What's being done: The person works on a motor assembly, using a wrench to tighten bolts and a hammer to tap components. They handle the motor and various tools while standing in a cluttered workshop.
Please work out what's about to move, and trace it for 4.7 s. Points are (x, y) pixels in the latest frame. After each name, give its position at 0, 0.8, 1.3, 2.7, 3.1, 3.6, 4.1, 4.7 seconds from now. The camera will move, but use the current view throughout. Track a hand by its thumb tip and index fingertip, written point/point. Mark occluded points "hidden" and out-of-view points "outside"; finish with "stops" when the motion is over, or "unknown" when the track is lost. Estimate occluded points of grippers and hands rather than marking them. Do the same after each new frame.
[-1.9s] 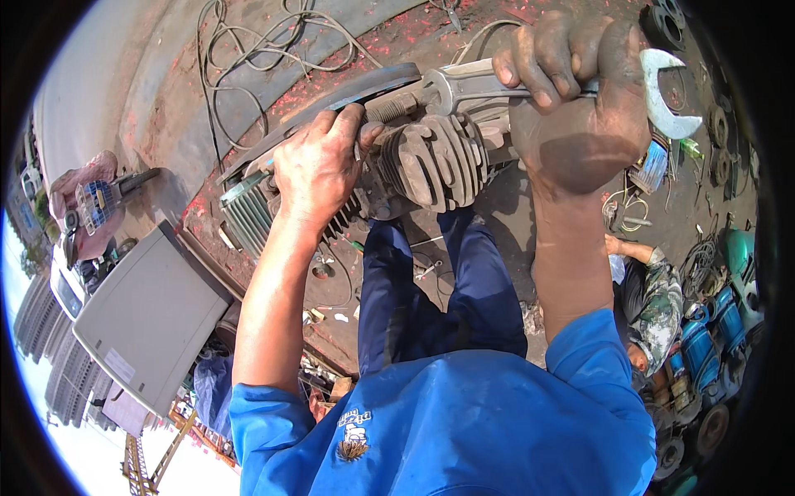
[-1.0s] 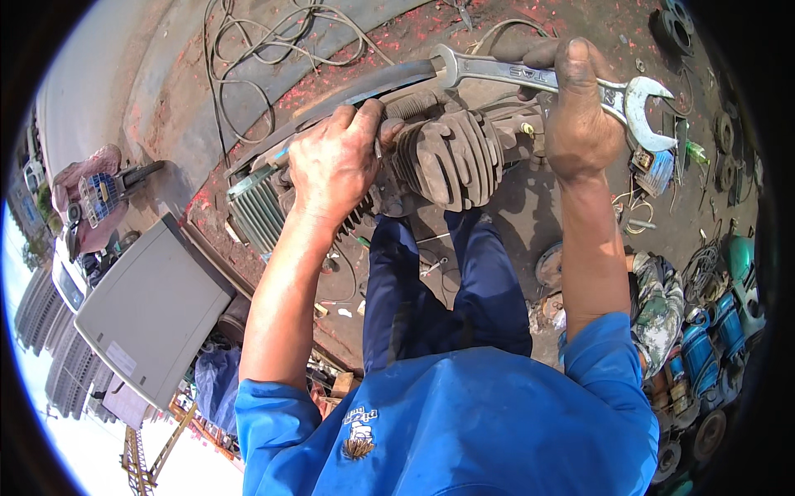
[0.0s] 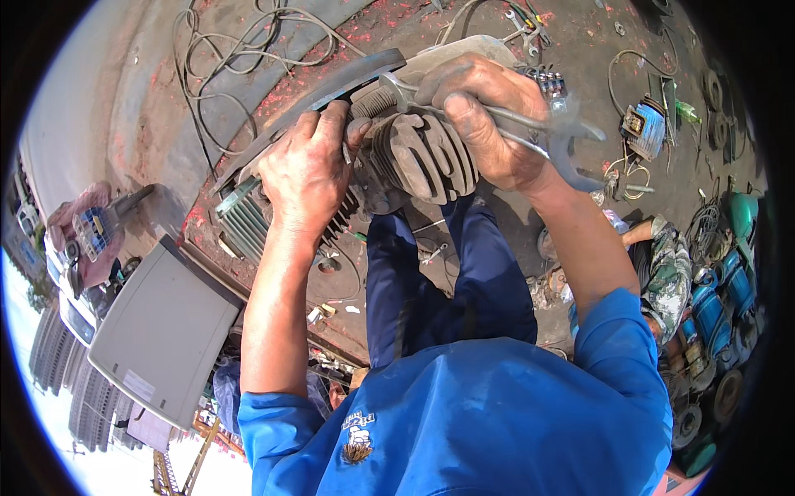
large silver open-end wrench: (497, 122) (398, 14) (390, 35) (376, 36) (499, 174) (375, 17) (477, 159) (422, 9)
right hand: (446, 103)/(440, 102) outside outside/(366, 14) outside/(334, 2) (473, 194)/(479, 171) outside (432, 168)/(441, 144) outside

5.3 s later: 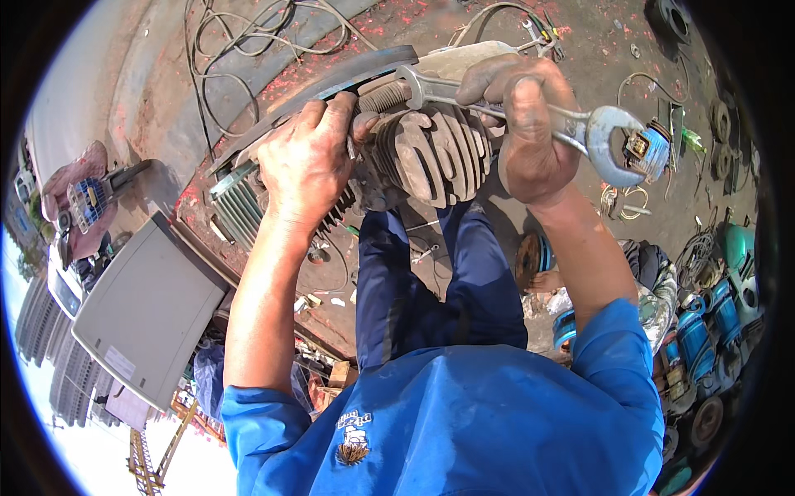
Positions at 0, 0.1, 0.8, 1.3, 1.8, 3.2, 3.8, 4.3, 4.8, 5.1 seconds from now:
large silver open-end wrench: (515, 109) (473, 182) (414, 13) (510, 175) (417, 7) (473, 38) (476, 15) (412, 19) outside (413, 9)
left hand: (363, 123)/(349, 99) (364, 122)/(349, 98) (362, 122)/(347, 100) (366, 123)/(348, 100) (362, 124)/(347, 101) (363, 120)/(347, 97) (365, 121)/(342, 106) (362, 111)/(331, 118) stops
right hand: (518, 92)/(481, 94) (448, 206)/(459, 195) outside (526, 202)/(498, 172) outside outside/(476, 24) outside outside outside outside

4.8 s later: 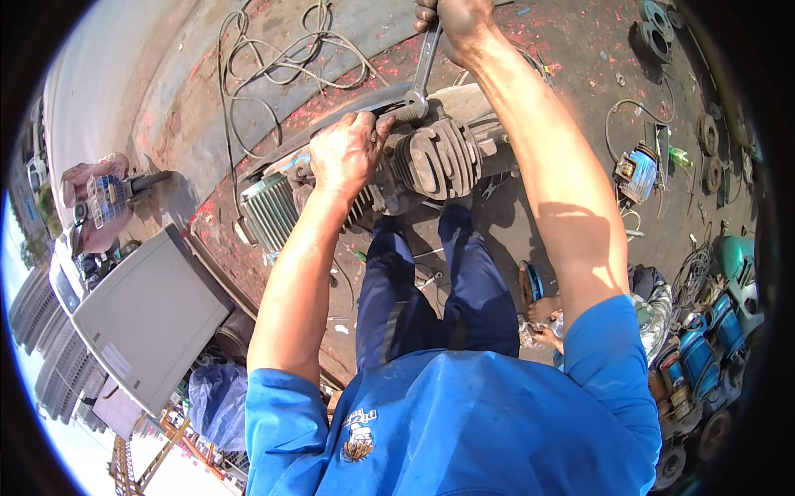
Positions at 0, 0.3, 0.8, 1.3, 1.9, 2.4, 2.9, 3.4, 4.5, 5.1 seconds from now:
large silver open-end wrench: (430, 45) (424, 56) (434, 59) (457, 94) (574, 204) (496, 332) (480, 287) (480, 291) (467, 289) (467, 289)
left hand: (390, 123)/(365, 132) (388, 124)/(364, 133) (385, 122)/(360, 134) (383, 115)/(360, 125) (367, 131)/(356, 126) (332, 137)/(334, 135) (269, 271)/(274, 274) (303, 295)/(301, 292) (352, 305)/(354, 296) (421, 359)/(422, 349)
right hand: outside outside (451, 11)/(448, 17) (535, 109)/(515, 109) (538, 243)/(539, 240) (443, 358)/(445, 358) (423, 331)/(430, 326) (468, 340)/(477, 331) (359, 370)/(357, 366) (393, 389)/(394, 384)

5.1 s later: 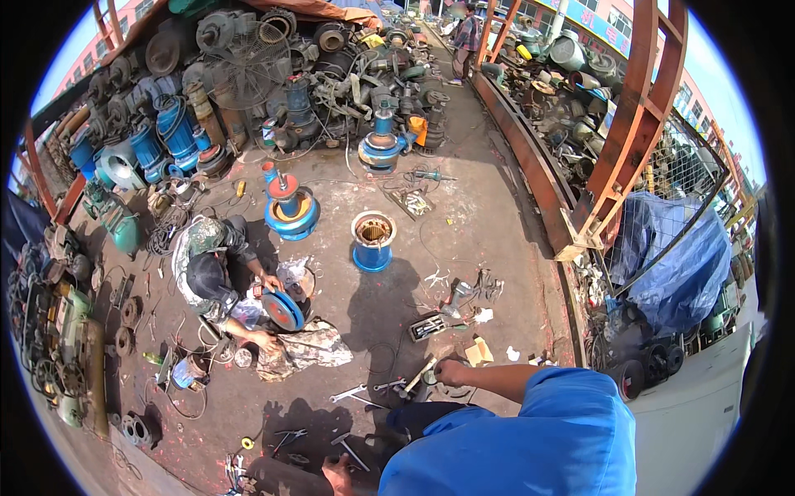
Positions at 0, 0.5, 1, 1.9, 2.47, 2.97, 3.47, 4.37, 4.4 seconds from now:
small thin metal rod: hidden hidden hidden (437, 383) (371, 453) (348, 451) stops
left hand: (346, 455)/(343, 459) (353, 488)/(354, 486) outside (352, 452)/(356, 448) (356, 441)/(360, 433) (342, 451)/(347, 439) (321, 459)/(324, 453) (346, 461)/(351, 462) (346, 461)/(351, 462)
right hand: (436, 379)/(436, 375) (462, 411)/(464, 410) (423, 418)/(424, 416) (433, 391)/(433, 390) (365, 452)/(369, 445) (353, 454)/(351, 446) (356, 459)/(357, 456) (359, 457)/(363, 458) (359, 457)/(363, 458)

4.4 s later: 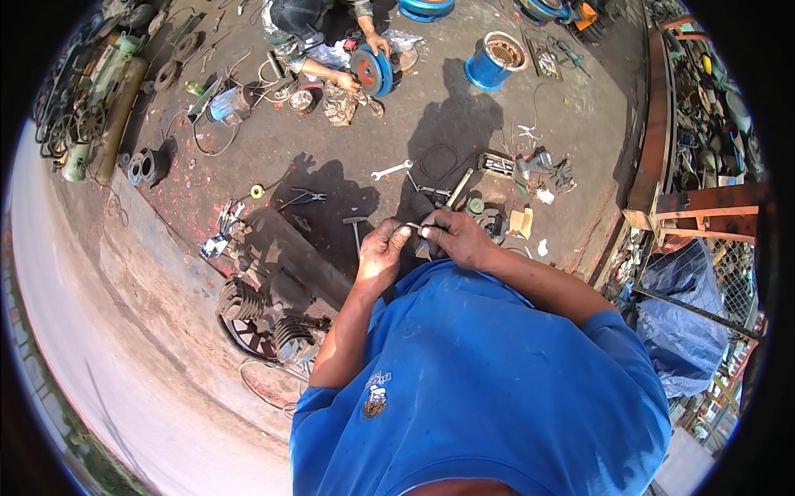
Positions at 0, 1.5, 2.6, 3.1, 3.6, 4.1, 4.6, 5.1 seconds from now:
wooden-handled hammer: (457, 191) (457, 191) (457, 191) (457, 191) (457, 191) (458, 189) (465, 205) (504, 237)
small thin metal rod: (414, 227) (461, 238) (493, 265) (492, 265) (486, 256) (473, 231) (449, 226) (453, 219)
left hand: (409, 229)/(407, 235) (456, 241)/(454, 238) (496, 263)/(498, 269) (493, 262)/(492, 266) (490, 254)/(490, 256) (475, 229)/(477, 228) (449, 227)/(451, 224) (451, 212)/(458, 215)
right hand: (425, 232)/(426, 236) (504, 252)/(504, 250) (537, 209)/(537, 211) (515, 184)/(516, 182) (511, 191)/(514, 187) (459, 193)/(457, 192) (462, 206)/(464, 206) (497, 242)/(501, 238)

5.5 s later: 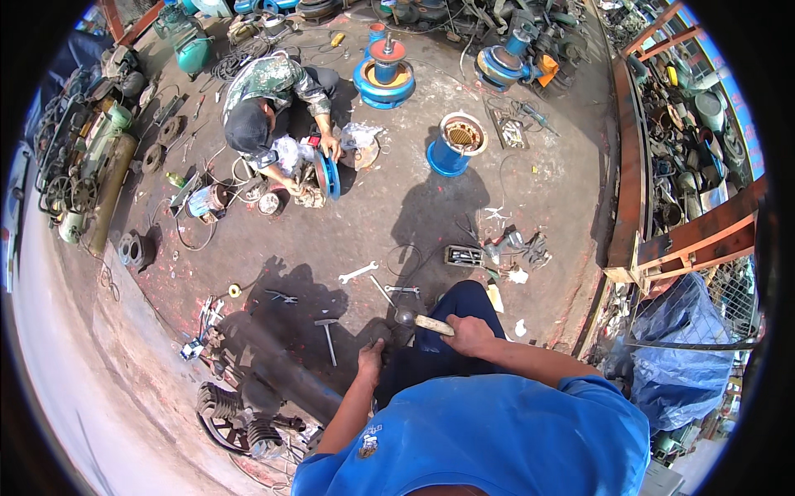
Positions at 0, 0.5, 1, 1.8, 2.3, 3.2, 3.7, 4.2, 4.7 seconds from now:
wooden-handled hammer: (441, 327) (473, 233) (487, 196) (517, 208) (516, 209) (497, 210) (500, 224) stops
left hand: (378, 339)/(384, 344) (346, 324)/(350, 329) (368, 247)/(368, 252) (360, 284)/(361, 281) (343, 254)/(344, 256) (329, 185)/(320, 181) (333, 181)/(323, 179) (337, 177)/(326, 174) (346, 182)/(334, 181)
right hand: (443, 338)/(453, 328) (476, 241)/(482, 237) (491, 201)/(494, 198) (532, 221)/(539, 215) (525, 221)/(535, 218) (498, 217)/(509, 215) (498, 229)/(510, 228) stops

